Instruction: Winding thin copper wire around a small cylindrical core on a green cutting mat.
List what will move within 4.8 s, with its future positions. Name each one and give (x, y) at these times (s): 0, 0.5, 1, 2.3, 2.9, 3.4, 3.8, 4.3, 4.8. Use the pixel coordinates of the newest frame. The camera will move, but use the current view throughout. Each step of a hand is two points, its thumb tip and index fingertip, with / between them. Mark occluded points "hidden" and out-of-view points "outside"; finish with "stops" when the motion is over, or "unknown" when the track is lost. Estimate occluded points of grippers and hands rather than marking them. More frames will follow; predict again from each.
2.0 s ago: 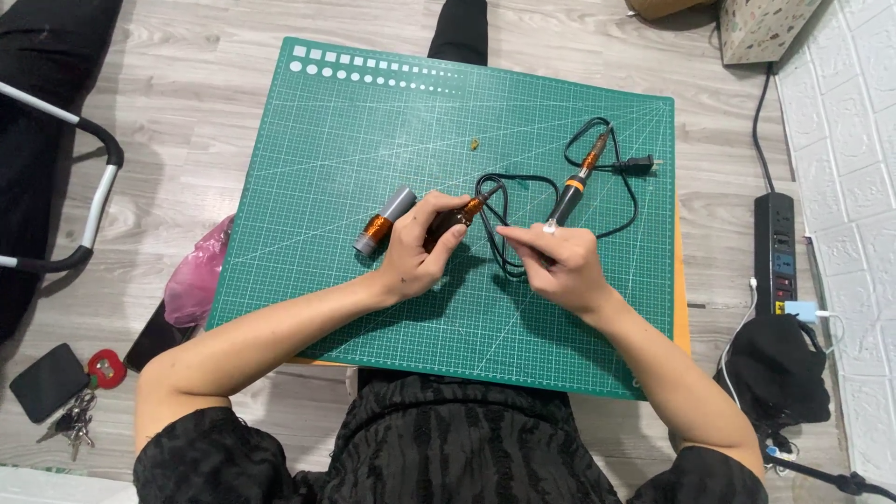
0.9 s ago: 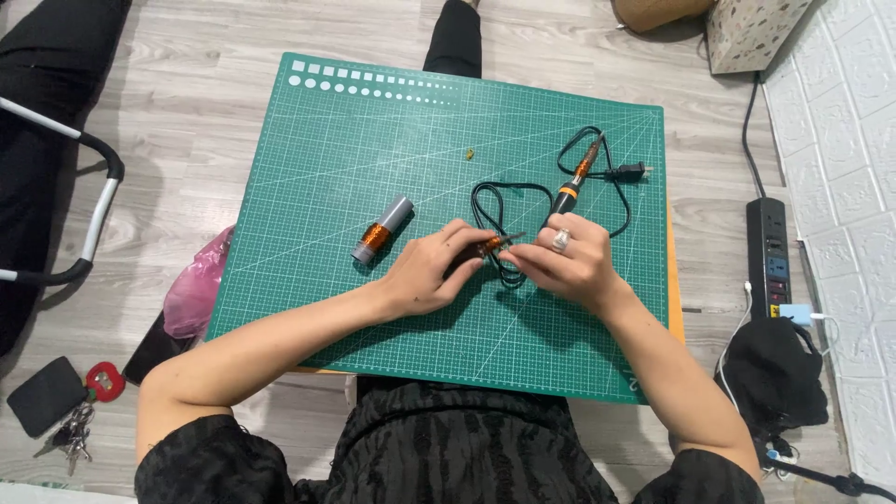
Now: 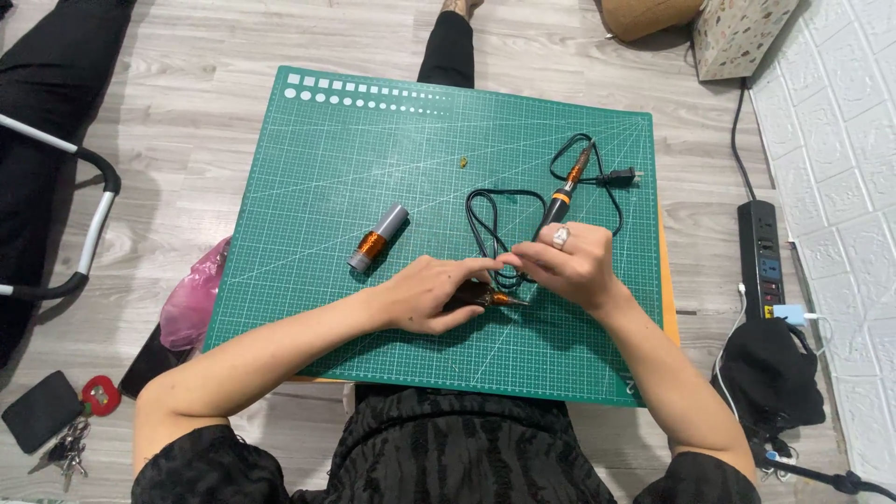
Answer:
dark-handled tool with copper wire winding: (487, 295) (473, 256) (473, 264) (488, 289) (462, 233) (485, 280) (467, 240) (486, 278) (478, 260)
left hand: (477, 306)/(497, 265) (474, 268)/(489, 246) (472, 275)/(489, 256) (479, 301)/(497, 258) (462, 246)/(478, 221) (479, 291)/(495, 254) (466, 250)/(481, 229) (479, 290)/(495, 248) (475, 269)/(490, 250)
right hand: (507, 254)/(520, 253) (509, 267)/(512, 265) (516, 239)/(503, 242) (512, 253)/(510, 250) (505, 256)/(498, 255) (506, 261)/(510, 263) (508, 255)/(508, 257) (502, 262)/(513, 263) (499, 264)/(506, 265)

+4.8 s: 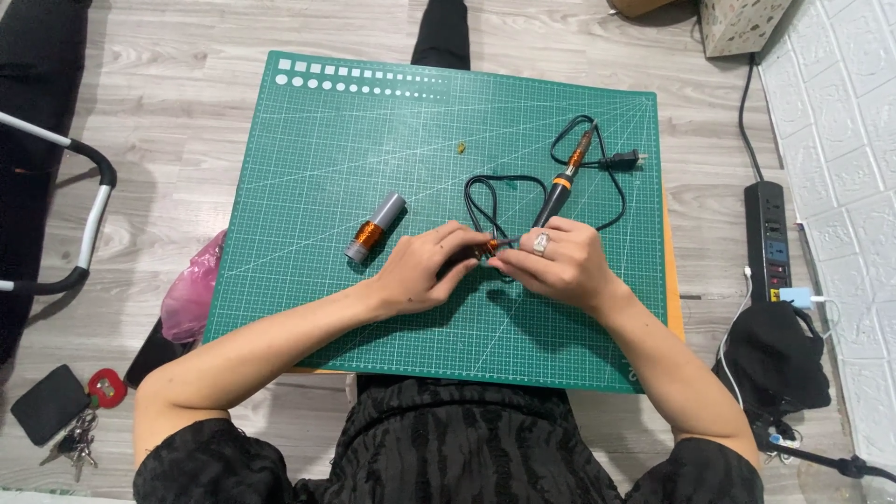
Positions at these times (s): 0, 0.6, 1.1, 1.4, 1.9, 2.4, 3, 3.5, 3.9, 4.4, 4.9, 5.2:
dark-handled tool with copper wire winding: (476, 251) (445, 210) (432, 196) (431, 196) (451, 236) (489, 297) (468, 243) (476, 262) (487, 282) (473, 255) (468, 249) (480, 268)
left hand: (473, 260)/(488, 241) (443, 213)/(456, 191) (423, 198)/(435, 179) (422, 199)/(433, 176) (452, 236)/(467, 213) (478, 305)/(499, 255) (471, 253)/(486, 232) (473, 269)/(490, 254) (479, 292)/(494, 250) (473, 265)/(488, 246) (469, 256)/(481, 235) (475, 275)/(489, 259)
right hand: (496, 255)/(504, 256) (505, 241)/(484, 233) (516, 227)/(492, 218) (523, 221)/(506, 219) (538, 223)/(512, 219) (523, 223)/(510, 226) (546, 247)/(517, 247) (515, 232)/(500, 232) (515, 252)/(499, 248) (520, 256)/(505, 253) (504, 252)/(493, 250) (498, 250)/(497, 249)

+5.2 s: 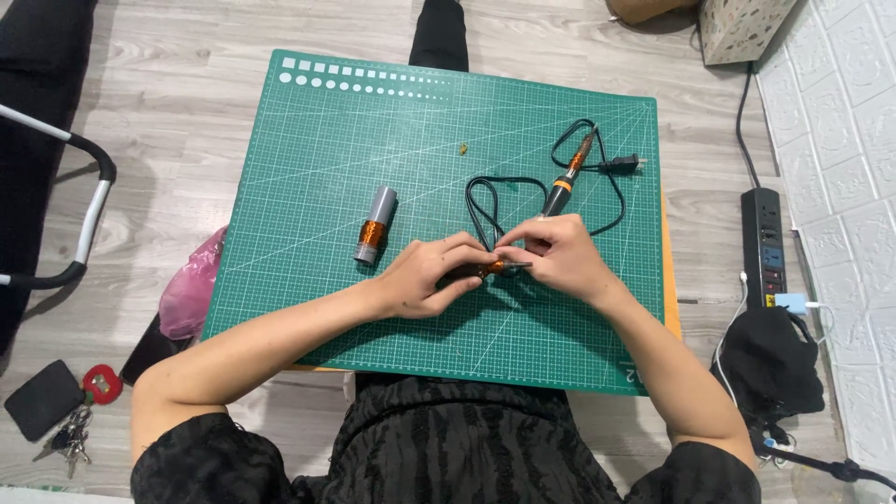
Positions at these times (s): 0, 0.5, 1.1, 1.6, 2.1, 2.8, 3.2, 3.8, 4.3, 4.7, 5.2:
dark-handled tool with copper wire winding: (482, 267) (480, 273) (478, 266) (457, 229) (479, 268) (483, 275) (473, 254) (452, 224) (473, 273) (478, 286) (479, 272)
left hand: (478, 274)/(491, 259) (478, 287)/(490, 256) (480, 276)/(491, 257) (465, 240)/(467, 216) (479, 278)/(488, 261) (481, 288)/(490, 256) (477, 265)/(481, 248) (460, 231)/(458, 212) (474, 282)/(485, 267) (477, 299)/(486, 255) (484, 286)/(491, 272)
right hand: (499, 250)/(499, 249) (504, 253)/(513, 252) (500, 263)/(502, 265) (508, 240)/(488, 225) (501, 247)/(490, 242) (499, 260)/(505, 260) (499, 253)/(497, 253) (503, 255)/(480, 239) (496, 243)/(487, 239) (495, 249)/(499, 251) (525, 267)/(535, 267)

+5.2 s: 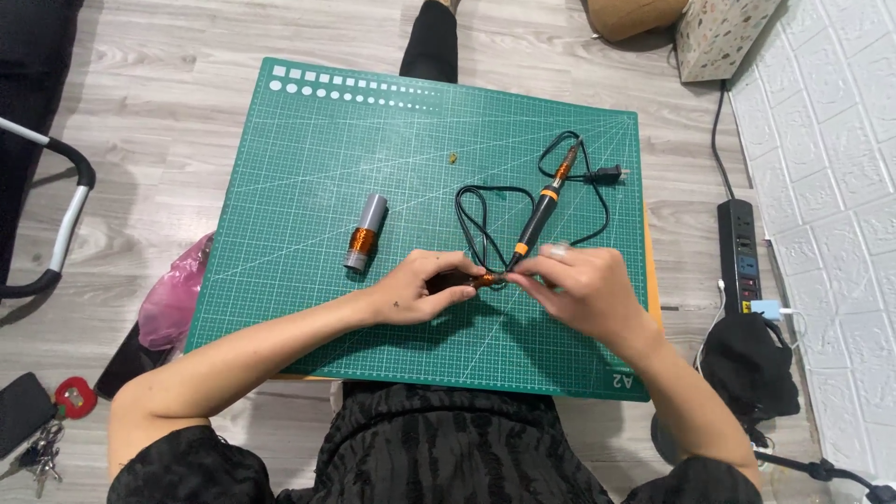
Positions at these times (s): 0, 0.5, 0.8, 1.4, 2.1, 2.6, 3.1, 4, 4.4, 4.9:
dark-handled tool with copper wire winding: (469, 280) (466, 276) (449, 238) (447, 235) (449, 237) (444, 230) (448, 231) (450, 247) (464, 278) (469, 279)
left hand: (474, 294)/(481, 280) (469, 287)/(481, 272) (453, 252)/(458, 233) (450, 244)/(452, 228) (455, 245)/(455, 228) (452, 238)/(452, 220) (455, 240)/(454, 223) (460, 256)/(463, 237) (471, 290)/(475, 273) (473, 293)/(480, 258)
right hand: (514, 275)/(523, 275) (659, 416)/(650, 421) (659, 402)/(648, 390) (505, 282)/(539, 206) (480, 243)/(466, 232) (483, 242)/(462, 234) (490, 241)/(465, 233) (486, 246)/(472, 245) (485, 247)/(484, 248) (493, 258)/(490, 258)

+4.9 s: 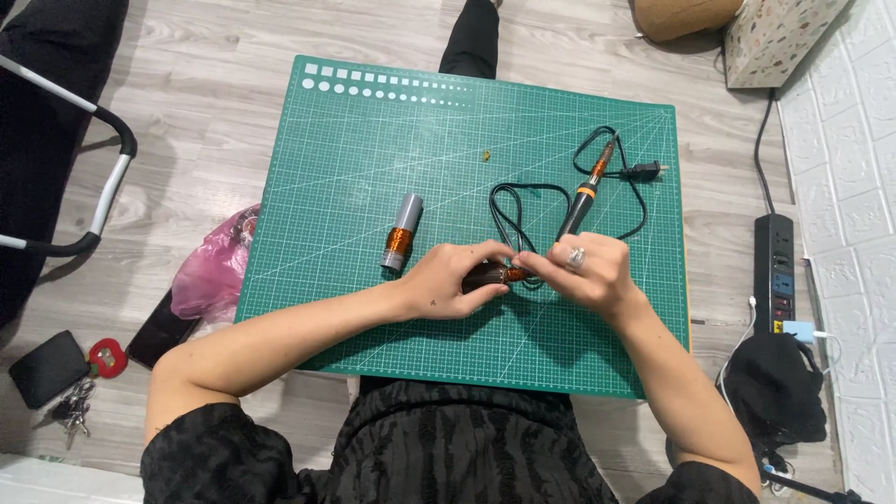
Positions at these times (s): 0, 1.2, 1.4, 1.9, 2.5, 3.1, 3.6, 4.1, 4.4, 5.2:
dark-handled tool with copper wire winding: (501, 274) (500, 272) (501, 274) (482, 238) (499, 275) (489, 256) (496, 272) (502, 284) (500, 272) (493, 271)
left hand: (504, 289)/(514, 254) (502, 287)/(512, 251) (503, 287)/(516, 255) (491, 249)/(497, 225) (502, 291)/(513, 244) (499, 267)/(510, 248) (499, 283)/(511, 268) (506, 300)/(520, 268) (506, 285)/(518, 262) (498, 283)/(510, 258)
right hand: (528, 255)/(525, 255) (528, 242)/(531, 247) (531, 247)/(529, 250) (523, 247)/(516, 247) (525, 250)/(527, 250) (529, 251)/(531, 252) (526, 247)/(516, 238) (520, 256)/(521, 256) (522, 256)/(523, 256) (522, 243)/(511, 219)

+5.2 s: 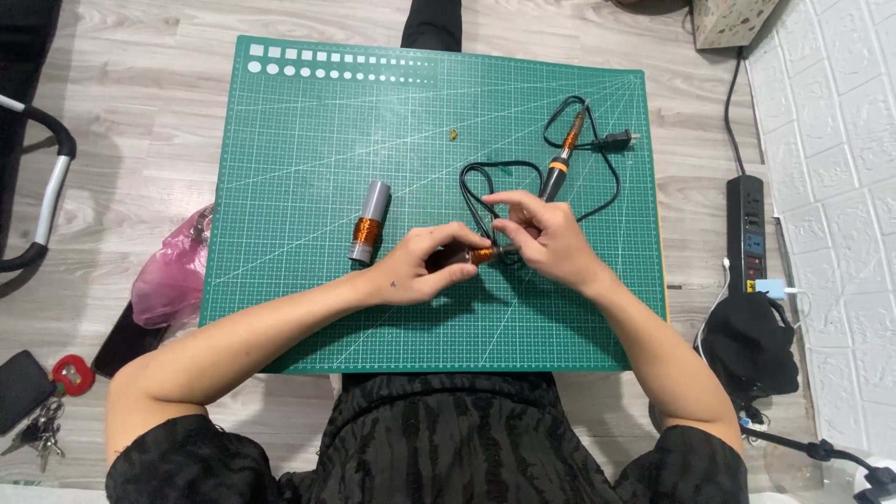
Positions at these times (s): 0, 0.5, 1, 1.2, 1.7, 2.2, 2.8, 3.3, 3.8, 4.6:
dark-handled tool with copper wire winding: (468, 256) (475, 267) (466, 255) (458, 236) (449, 223) (445, 219) (444, 219) (440, 214) (456, 251) (470, 282)
left hand: (473, 268)/(484, 241) (478, 283)/(491, 249) (475, 268)/(489, 246) (467, 247)/(475, 226) (458, 230)/(464, 209) (455, 224)/(460, 204) (450, 221)/(458, 203) (449, 213)/(450, 203) (475, 258)/(474, 239) (482, 296)/(474, 257)
right hand: (497, 225)/(483, 201) (492, 235)/(494, 235) (496, 239)/(501, 240) (496, 236)/(495, 236) (496, 231)/(475, 224) (498, 230)/(471, 220) (494, 226)/(465, 216) (485, 238)/(453, 217) (486, 238)/(469, 231) (492, 250)/(492, 251)

